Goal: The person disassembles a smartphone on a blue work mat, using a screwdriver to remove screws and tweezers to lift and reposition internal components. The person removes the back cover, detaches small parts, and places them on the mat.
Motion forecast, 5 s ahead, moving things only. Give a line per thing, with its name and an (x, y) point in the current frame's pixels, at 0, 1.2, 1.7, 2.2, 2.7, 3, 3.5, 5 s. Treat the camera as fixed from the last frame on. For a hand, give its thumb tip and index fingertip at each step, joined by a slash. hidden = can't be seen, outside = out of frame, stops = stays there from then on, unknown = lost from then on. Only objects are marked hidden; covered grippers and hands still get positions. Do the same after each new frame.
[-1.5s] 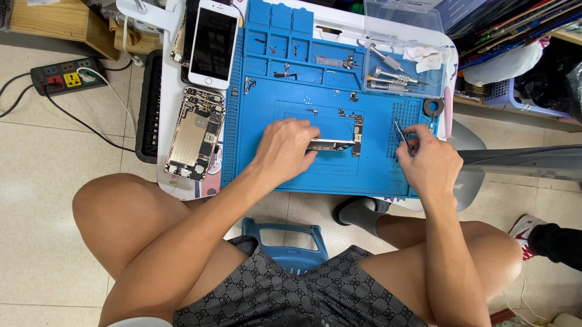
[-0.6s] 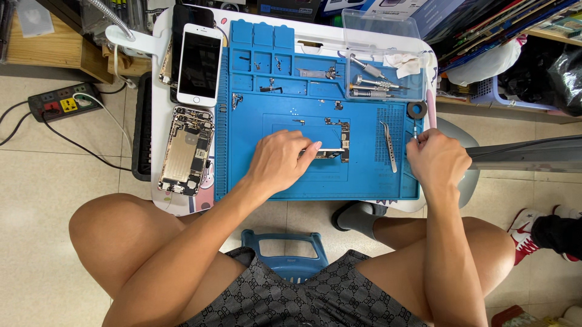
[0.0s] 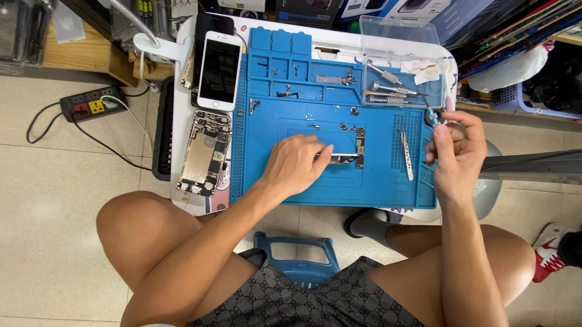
blue precision screwdriver: (434, 119) (379, 103) (375, 104) (375, 104) (376, 104) (382, 105) (372, 138) (369, 140)
left hand: (330, 148)/(315, 166) (329, 146)/(315, 165) (329, 148)/(318, 163) (330, 148)/(319, 162) (329, 149)/(319, 163) (327, 147)/(325, 156) (328, 149)/(332, 146) (333, 150)/(336, 147)
right hand: (440, 126)/(444, 120) (370, 96)/(370, 94) (364, 95)/(364, 95) (363, 95)/(364, 94) (363, 96)/(364, 95) (369, 98)/(369, 96) (383, 129)/(371, 137) (373, 129)/(364, 137)

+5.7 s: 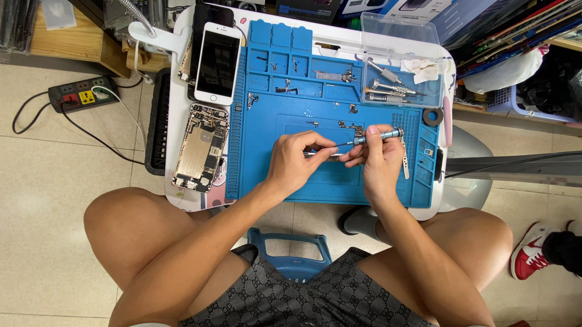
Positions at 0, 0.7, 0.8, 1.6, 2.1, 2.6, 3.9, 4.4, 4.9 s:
blue precision screwdriver: (368, 138) (370, 137) (371, 136) (368, 154) (350, 158) (343, 158) (338, 157) (327, 156) (327, 154)
left hand: (332, 147)/(335, 144) (337, 170)/(336, 142) (320, 170)/(327, 148) (316, 160)/(320, 156) (315, 159)/(317, 158) (314, 159)/(317, 158) (314, 158)/(314, 160) stops
right hand: (373, 128)/(364, 134) (378, 126)/(368, 133) (380, 127)/(369, 133) (371, 142)/(369, 152) (339, 152)/(344, 159) (331, 152)/(337, 157) (331, 153)/(334, 148) (332, 151)/(329, 151) (330, 148)/(328, 148)

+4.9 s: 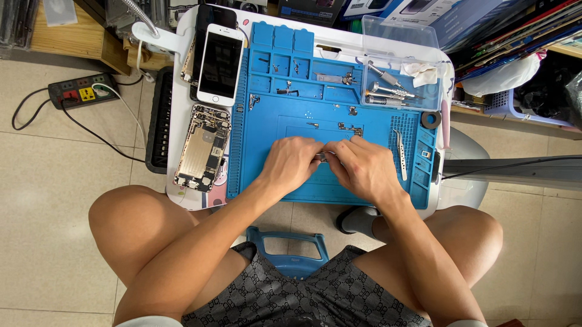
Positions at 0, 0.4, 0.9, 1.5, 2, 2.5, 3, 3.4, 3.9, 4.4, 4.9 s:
right hand: (331, 151)/(329, 151) (330, 152)/(326, 152) (328, 150)/(327, 147) (330, 151)/(328, 148) (327, 149)/(325, 147) (327, 146)/(329, 145) (327, 144)/(329, 143) (327, 140)/(328, 139) stops

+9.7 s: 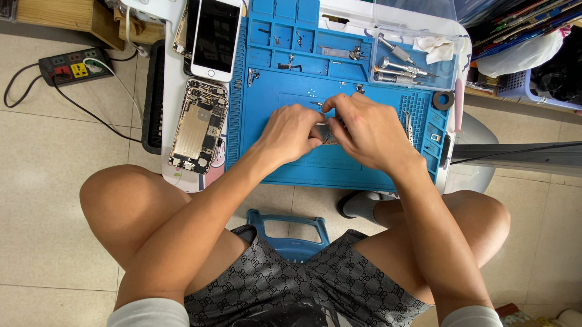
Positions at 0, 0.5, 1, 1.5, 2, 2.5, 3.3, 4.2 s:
left hand: (316, 140)/(318, 131) (315, 142)/(312, 136) (314, 141)/(311, 136) (314, 140)/(312, 134) (314, 139)/(315, 133) (314, 139)/(316, 133) (315, 140)/(317, 134) (312, 140)/(309, 139)
right hand: (333, 118)/(330, 111) (328, 119)/(331, 117) (332, 118)/(332, 117) (330, 120)/(331, 119) (333, 121)/(335, 121) (331, 120)/(334, 121) (335, 124)/(332, 118) (329, 125)/(334, 125)

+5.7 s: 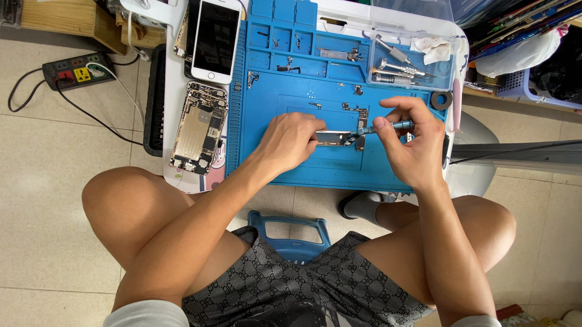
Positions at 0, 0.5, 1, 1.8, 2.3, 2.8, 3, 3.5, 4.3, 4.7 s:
blue precision screwdriver: (383, 128) (406, 114) (422, 85) (382, 80) (380, 80) (392, 88) (373, 115) (373, 120) stops
left hand: (310, 139)/(321, 134) (310, 141)/(321, 135) (316, 141)/(314, 142) (314, 141)/(313, 144) (319, 145)/(318, 142) (334, 123)/(335, 123) (335, 132)/(336, 125) (338, 133)/(338, 124) (337, 127)/(339, 124) (337, 129)/(339, 127)
right hand: (378, 116)/(382, 103) (402, 108)/(411, 108) (443, 79)/(421, 78) (373, 76)/(375, 69) (374, 75)/(375, 69) (402, 82)/(388, 82) (384, 107)/(374, 112) (380, 112)/(371, 119) (388, 110)/(376, 118) (381, 110)/(371, 119)

